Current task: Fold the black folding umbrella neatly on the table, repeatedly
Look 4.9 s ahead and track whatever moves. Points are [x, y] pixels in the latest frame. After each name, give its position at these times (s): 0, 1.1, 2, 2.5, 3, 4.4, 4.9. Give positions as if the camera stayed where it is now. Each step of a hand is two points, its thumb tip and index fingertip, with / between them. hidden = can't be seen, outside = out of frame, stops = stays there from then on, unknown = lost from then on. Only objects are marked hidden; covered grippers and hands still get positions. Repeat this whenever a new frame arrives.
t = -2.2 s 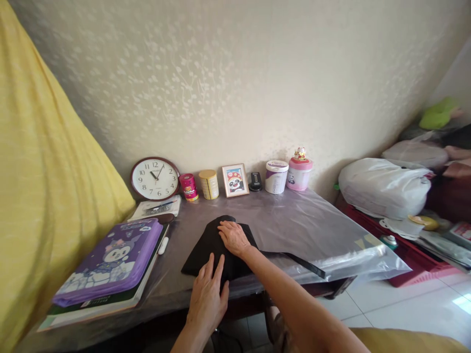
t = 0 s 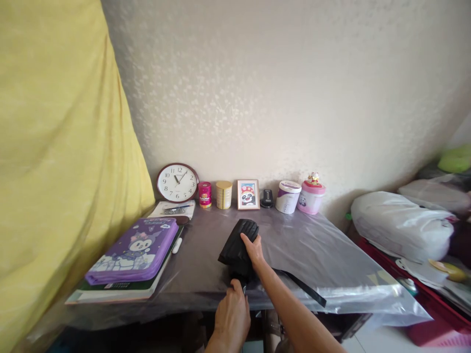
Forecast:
black folding umbrella: [240, 249] [257, 247] [265, 243] [262, 246] [261, 248] stops
left hand: [241, 295]/[237, 286] [265, 287]/[257, 279] [274, 282]/[272, 283] [267, 288]/[260, 280] [274, 285]/[271, 291] [270, 286]/[257, 272] [269, 280]/[265, 274]
right hand: [244, 234]/[253, 232] [257, 231]/[262, 227] [268, 226]/[264, 229] [260, 230]/[261, 231] [261, 230]/[260, 233] [257, 234]/[259, 234] [261, 230]/[257, 235]

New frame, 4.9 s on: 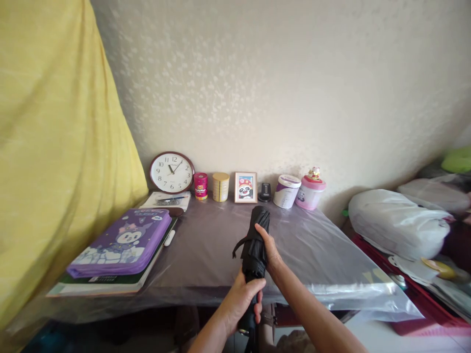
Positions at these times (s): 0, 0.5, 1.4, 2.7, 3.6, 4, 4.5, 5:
black folding umbrella: [255, 247] [257, 247] [255, 249] [244, 262] [243, 251] [242, 251] [250, 257] [247, 256]
left hand: [265, 278]/[260, 270] [262, 282]/[255, 264] [259, 280]/[240, 253] [250, 259]/[251, 263] [247, 267]/[233, 243] [242, 272]/[235, 244] [250, 277]/[241, 247] [250, 271]/[239, 245]
right hand: [258, 225]/[253, 230] [259, 225]/[254, 234] [255, 228]/[256, 228] [246, 246]/[239, 248] [255, 245]/[252, 248] [249, 250]/[244, 252] [249, 243]/[247, 244] [267, 227]/[268, 225]

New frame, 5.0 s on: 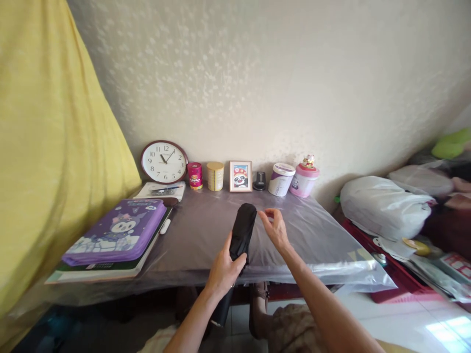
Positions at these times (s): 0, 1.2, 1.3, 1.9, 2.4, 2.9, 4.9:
black folding umbrella: [240, 241] [235, 244] [235, 244] [236, 241] [230, 239] [233, 238] [261, 212]
left hand: [243, 254]/[233, 231] [235, 262]/[226, 235] [234, 266]/[227, 235] [225, 270]/[226, 241] [213, 257]/[208, 238] [207, 268]/[218, 242] [247, 253]/[230, 264]
right hand: [260, 214]/[261, 212] [242, 235]/[230, 228] [242, 235]/[230, 229] [252, 234]/[245, 234] [268, 234]/[259, 235] [271, 234]/[262, 234] unknown

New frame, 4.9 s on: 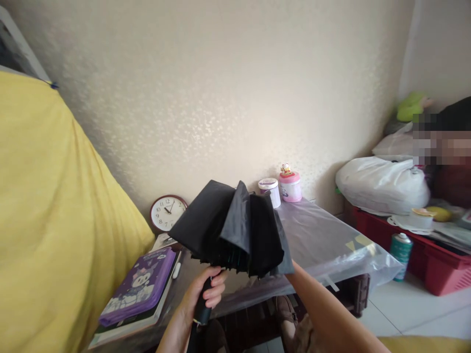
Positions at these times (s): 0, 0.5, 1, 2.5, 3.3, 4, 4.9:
black folding umbrella: [230, 231] [229, 245] hidden [241, 256] stops
left hand: [221, 269]/[213, 283] [230, 276]/[225, 288] unknown

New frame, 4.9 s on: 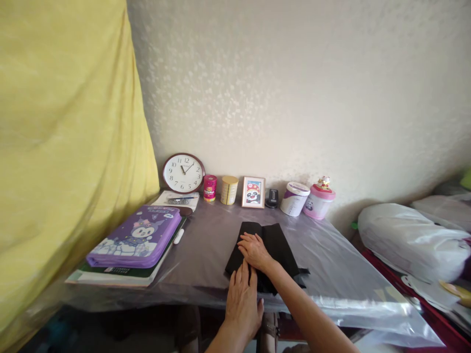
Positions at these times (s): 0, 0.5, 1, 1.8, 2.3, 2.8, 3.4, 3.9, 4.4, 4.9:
left hand: [257, 300]/[253, 267] [259, 297]/[253, 266] [253, 295]/[251, 266] [252, 293]/[247, 264] [253, 293]/[249, 277] [249, 283]/[249, 276] [256, 292]/[253, 265] [256, 293]/[254, 265] [254, 293]/[252, 267] [252, 292]/[251, 264]
right hand: [241, 246]/[237, 246] [245, 226]/[244, 227] [268, 227]/[268, 221] [260, 236]/[260, 233] [241, 240]/[241, 232] [238, 241]/[234, 241] [243, 252]/[237, 254] [243, 229]/[240, 227] [230, 253]/[231, 260] [280, 233]/[283, 231]

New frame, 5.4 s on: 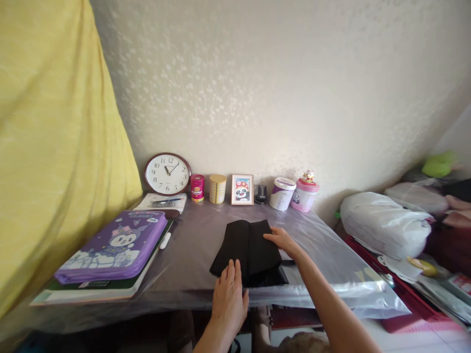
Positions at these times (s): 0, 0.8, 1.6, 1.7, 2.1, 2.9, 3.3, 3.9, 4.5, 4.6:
right hand: [263, 236]/[262, 236] [233, 228]/[233, 227] [226, 243]/[221, 241] [227, 246]/[221, 244] [233, 243]/[229, 244] [212, 256]/[213, 271] [241, 228]/[239, 223] [270, 235]/[270, 235] [259, 238]/[258, 236] [256, 232]/[255, 232]

